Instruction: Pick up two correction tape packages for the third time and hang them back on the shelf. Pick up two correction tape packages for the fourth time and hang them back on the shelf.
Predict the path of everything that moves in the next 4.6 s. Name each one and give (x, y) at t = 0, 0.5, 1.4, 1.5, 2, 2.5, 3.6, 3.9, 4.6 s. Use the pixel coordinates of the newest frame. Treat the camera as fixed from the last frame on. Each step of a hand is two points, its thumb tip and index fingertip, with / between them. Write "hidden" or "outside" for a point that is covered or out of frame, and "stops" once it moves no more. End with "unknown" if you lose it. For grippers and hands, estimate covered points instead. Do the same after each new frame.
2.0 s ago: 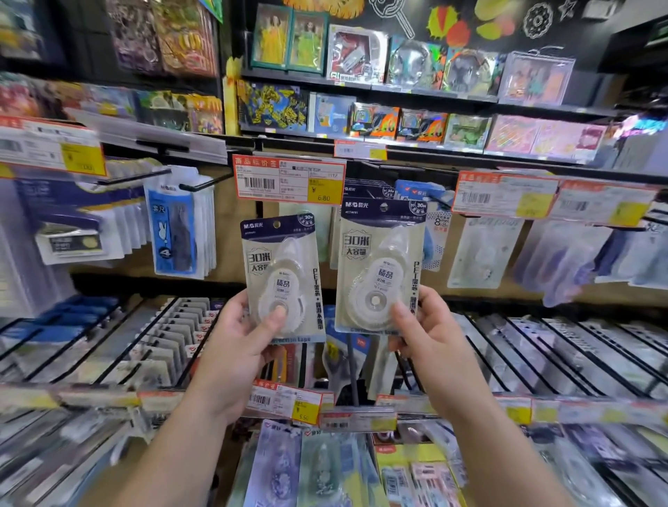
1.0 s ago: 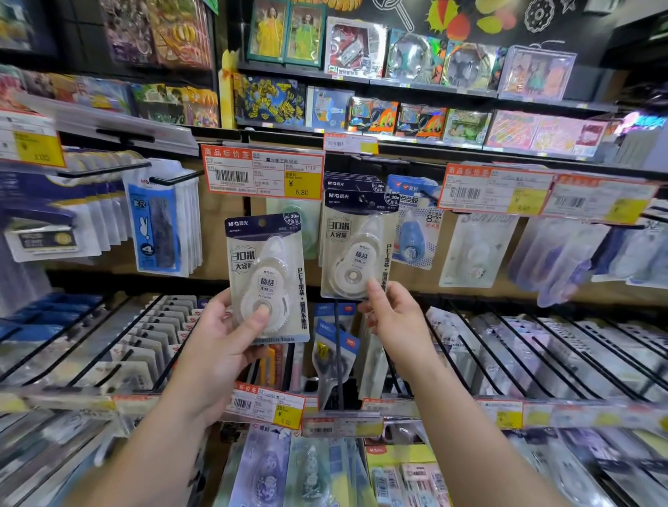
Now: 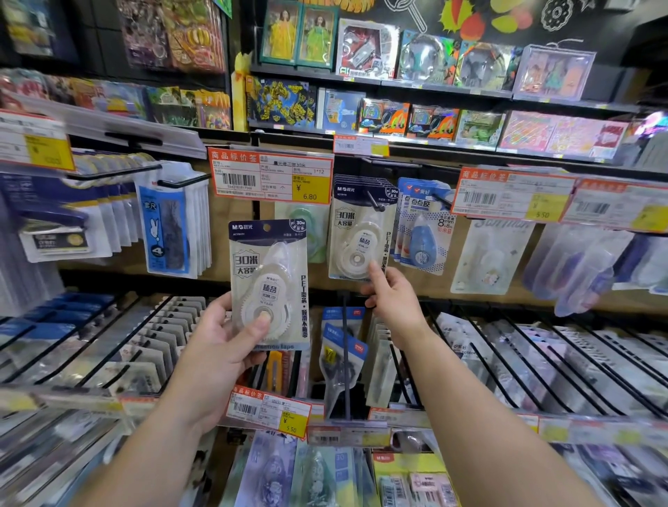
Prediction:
white correction tape package with navy header: (269, 284) (288, 296) (384, 277) (384, 278) (379, 266) (371, 245) (373, 233) (380, 239) (380, 239)
left hand: (269, 316)/(258, 289) (290, 328)/(279, 296) (371, 311)/(353, 278) (372, 311)/(352, 278) (355, 311)/(335, 293) (355, 278)/(342, 270) (350, 267)/(330, 258) (347, 293)/(316, 284) (461, 469)/(409, 423)
right hand: (373, 259)/(365, 270) (381, 297)/(378, 309) (393, 314)/(387, 325) (395, 316)/(386, 324) (386, 312)/(385, 321) (379, 277)/(380, 284) (375, 262)/(382, 262) (378, 294)/(385, 289) (481, 459)/(479, 428)

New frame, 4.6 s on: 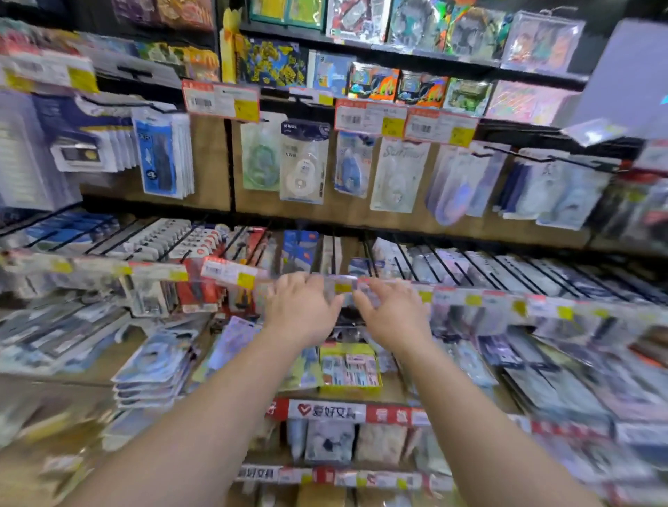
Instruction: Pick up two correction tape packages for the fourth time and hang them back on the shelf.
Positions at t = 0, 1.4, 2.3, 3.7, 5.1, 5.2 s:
white correction tape package with navy header: hidden (580, 383) (565, 375) (311, 220) (296, 174) (296, 174)
white correction tape package with navy header: hidden (536, 384) (520, 371) (246, 223) (238, 179) (238, 179)
left hand: (341, 292)/(319, 278) (547, 386)/(515, 390) (527, 375)/(508, 374) (247, 241)/(239, 235) (232, 197)/(232, 189) (232, 196)/(233, 188)
right hand: (356, 290)/(367, 285) (583, 386)/(590, 388) (567, 376)/(567, 379) (320, 238)/(321, 228) (303, 201)/(307, 189) (304, 201)/(307, 189)

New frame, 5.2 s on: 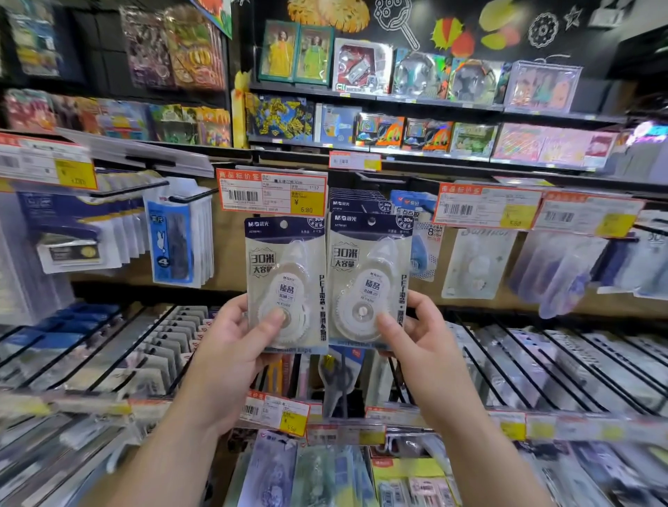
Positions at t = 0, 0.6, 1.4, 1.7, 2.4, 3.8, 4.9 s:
white correction tape package with navy header: (369, 279) (361, 261) (359, 249) (358, 248) hidden hidden hidden
white correction tape package with navy header: (286, 284) (279, 284) (281, 287) (289, 287) (366, 277) (359, 257) (355, 251)
left hand: (282, 315)/(277, 295) (275, 316)/(270, 295) (279, 319)/(273, 296) (284, 317)/(278, 296) (362, 306)/(348, 287) (347, 292)/(342, 290) (375, 343)/(335, 317)
right hand: (380, 314)/(382, 295) (372, 292)/(366, 292) (369, 274)/(365, 276) (381, 283)/(400, 277) (373, 320)/(371, 313) (368, 295)/(379, 313) (393, 348)/(406, 318)

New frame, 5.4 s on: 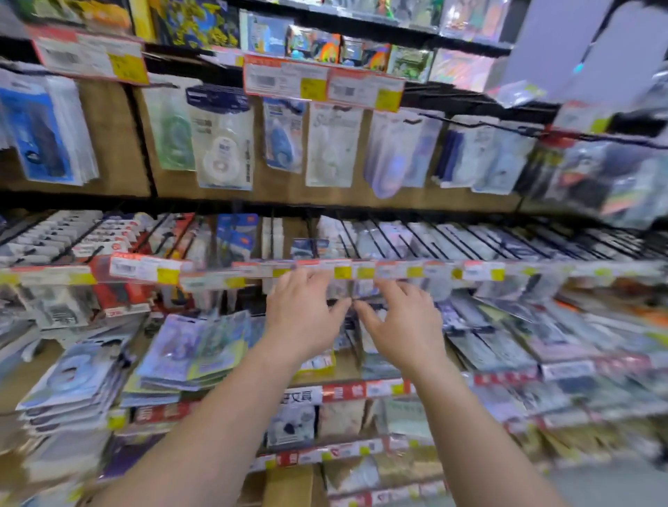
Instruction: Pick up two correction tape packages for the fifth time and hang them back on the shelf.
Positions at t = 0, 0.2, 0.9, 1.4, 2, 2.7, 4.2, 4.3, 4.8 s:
white correction tape package with navy header: hidden hidden (516, 339) (502, 347) (514, 349) (434, 346) (213, 166) (210, 160) (213, 150)
white correction tape package with navy header: hidden hidden (491, 341) (475, 348) (482, 347) (388, 352) (125, 183) (122, 175) (116, 162)
left hand: (349, 293)/(328, 274) (408, 315)/(386, 290) (492, 340)/(471, 342) (488, 352)/(458, 359) (491, 355)/(477, 357) (394, 365)/(378, 361) (126, 206)/(119, 196) (124, 199)/(120, 186) (115, 186)/(116, 174)
right hand: (357, 299)/(376, 278) (415, 319)/(430, 299) (527, 342)/(532, 339) (512, 348)/(516, 351) (523, 350)/(531, 351) (441, 359)/(444, 354) (218, 190)/(227, 182) (213, 182)/(222, 174) (214, 176)/(222, 166)

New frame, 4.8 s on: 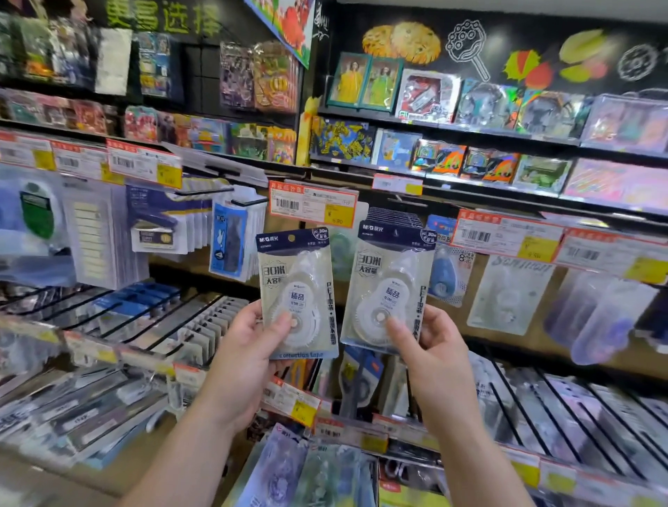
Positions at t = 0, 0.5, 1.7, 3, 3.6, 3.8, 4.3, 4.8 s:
white correction tape package with navy header: (297, 293) (294, 289) (305, 290) (387, 286) (387, 286) (387, 282) (389, 277) (396, 277)
left hand: (291, 318)/(291, 299) (289, 314)/(292, 298) (299, 315)/(299, 297) (379, 311)/(374, 291) (379, 312)/(374, 294) (380, 315)/(367, 293) (380, 305)/(358, 287) (381, 305)/(360, 289)
right hand: (388, 320)/(396, 307) (387, 321)/(396, 307) (389, 295)/(388, 310) (399, 328)/(399, 337) (398, 327)/(400, 331) (396, 321)/(405, 323) (397, 307)/(405, 308) (400, 306)/(404, 309)

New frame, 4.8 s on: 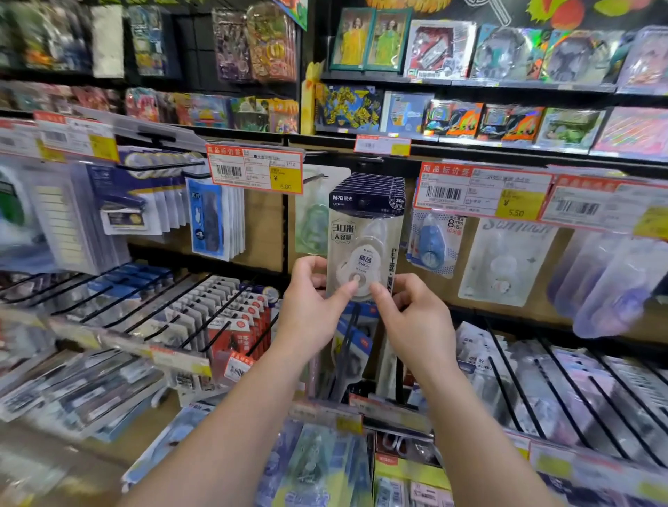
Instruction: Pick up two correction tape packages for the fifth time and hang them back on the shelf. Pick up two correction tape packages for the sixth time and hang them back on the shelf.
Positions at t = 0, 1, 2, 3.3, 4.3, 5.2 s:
white correction tape package with navy header: hidden hidden outside outside (335, 427) (364, 272)
white correction tape package with navy header: hidden hidden outside outside (225, 432) (274, 283)
left hand: (356, 279)/(332, 264) (397, 506)/(366, 429) outside outside (229, 454)/(221, 440) (275, 300)/(272, 289)
right hand: (377, 280)/(386, 283) outside/(454, 451) outside outside (332, 487)/(328, 456) (371, 292)/(372, 270)

